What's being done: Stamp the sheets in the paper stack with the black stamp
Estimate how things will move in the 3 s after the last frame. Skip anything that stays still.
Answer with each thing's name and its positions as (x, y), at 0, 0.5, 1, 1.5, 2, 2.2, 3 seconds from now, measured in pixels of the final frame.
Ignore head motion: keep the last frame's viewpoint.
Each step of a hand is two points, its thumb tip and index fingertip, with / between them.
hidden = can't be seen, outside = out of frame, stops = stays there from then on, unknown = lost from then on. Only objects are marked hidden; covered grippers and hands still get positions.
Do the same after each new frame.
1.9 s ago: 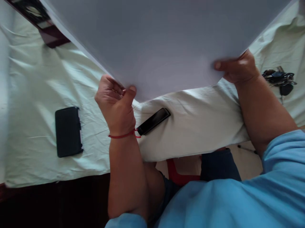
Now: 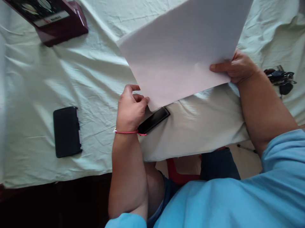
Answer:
stack of white paper sheets: (186, 52) (190, 52) (191, 58) (191, 61) (192, 61) (191, 61) (190, 78)
left hand: (147, 100)/(141, 90) (153, 105)/(144, 92) (156, 105)/(147, 92) (163, 113)/(156, 112) (163, 117)/(165, 113) (163, 117)/(165, 115) (162, 119)/(163, 116)
right hand: (210, 73)/(208, 58) (211, 73)/(210, 57) (213, 74)/(212, 62) (211, 77)/(211, 63) (213, 75)/(211, 63) (213, 75)/(211, 64) (213, 89)/(213, 80)

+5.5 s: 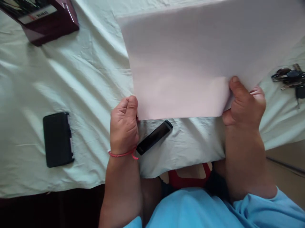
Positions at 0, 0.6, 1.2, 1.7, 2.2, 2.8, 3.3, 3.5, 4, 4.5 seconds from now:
stack of white paper sheets: (198, 60) (199, 54) (200, 55) (200, 55) (199, 56) (201, 56) (205, 57) (203, 57) (205, 55) (203, 55)
left hand: (138, 90)/(140, 108) (150, 100)/(140, 106) (142, 95)/(135, 108) (140, 93)/(134, 106) (141, 90)/(138, 101) (148, 95)/(137, 103) (151, 98)/(139, 102) (147, 97)/(136, 108) (147, 98)/(136, 108) (130, 90)/(132, 98)
right hand: (233, 78)/(238, 74) (226, 82)/(232, 78) (227, 82)/(235, 80) (227, 83)/(234, 81) (226, 83)/(231, 80) (228, 83)/(231, 81) (231, 82)/(236, 81) (230, 83)/(235, 83) (234, 82)/(241, 83) (231, 83)/(240, 81)

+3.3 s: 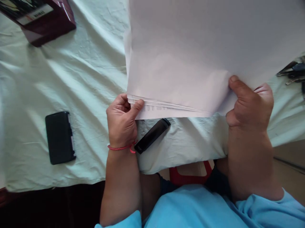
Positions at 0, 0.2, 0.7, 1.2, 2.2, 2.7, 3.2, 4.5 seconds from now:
stack of white paper sheets: (203, 51) (200, 51) (203, 48) (200, 49) (172, 40) (199, 130) (174, 48) (196, 48)
left hand: (147, 95)/(136, 100) (144, 94)/(134, 106) (144, 96)/(133, 106) (126, 88)/(130, 96) (124, 96)/(105, 101) (116, 97)/(112, 90) unknown
right hand: (231, 77)/(236, 76) (230, 78)/(236, 78) (234, 77)/(243, 78) (231, 78)/(242, 76) (238, 91)/(254, 74) unknown

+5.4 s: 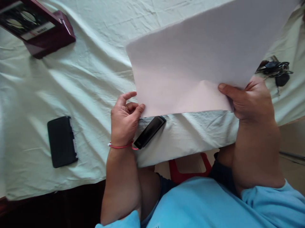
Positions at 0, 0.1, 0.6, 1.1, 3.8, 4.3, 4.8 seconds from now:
stack of white paper sheets: (200, 63) (199, 63) (200, 63) (209, 66) (198, 65) (203, 58) (190, 59)
black stapler-style stamp: (150, 132) (150, 132) (150, 132) (150, 132) hidden (157, 131) (149, 133)
left hand: (147, 106)/(138, 95) (147, 105)/(141, 97) (146, 106)/(146, 104) (152, 114)/(145, 104) unknown
right hand: (216, 87)/(223, 80) (216, 88)/(222, 80) (217, 84)/(225, 79) (225, 84)/(234, 81) (221, 84)/(232, 77) (221, 83)/(234, 75) (221, 86)/(235, 74)

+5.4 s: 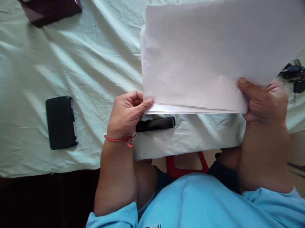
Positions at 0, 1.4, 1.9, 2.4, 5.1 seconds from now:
stack of white paper sheets: (210, 57) (208, 53) (208, 50) (208, 50) (188, 107)
left hand: (160, 99)/(147, 104) (149, 87)/(141, 95) (146, 83)/(138, 98) (142, 80)/(139, 97) (147, 99)/(137, 94)

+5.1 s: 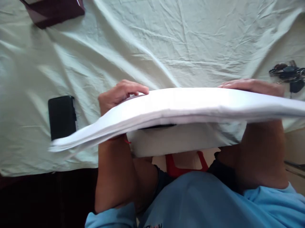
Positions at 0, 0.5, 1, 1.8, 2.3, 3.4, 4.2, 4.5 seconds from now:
stack of white paper sheets: (188, 106) (215, 57) (186, 47) (215, 66) (214, 68) (223, 68) (218, 71) (217, 71)
black stapler-style stamp: (160, 127) (160, 127) (160, 127) (160, 127) (151, 115) (145, 113) (146, 113) (147, 114)
left hand: (149, 98)/(139, 93) (153, 91)/(156, 98) (145, 89)/(151, 88) (161, 113)/(152, 92) (156, 121)/(159, 112) (152, 118)/(151, 109) (157, 117)/(155, 110) (159, 117)/(156, 110)

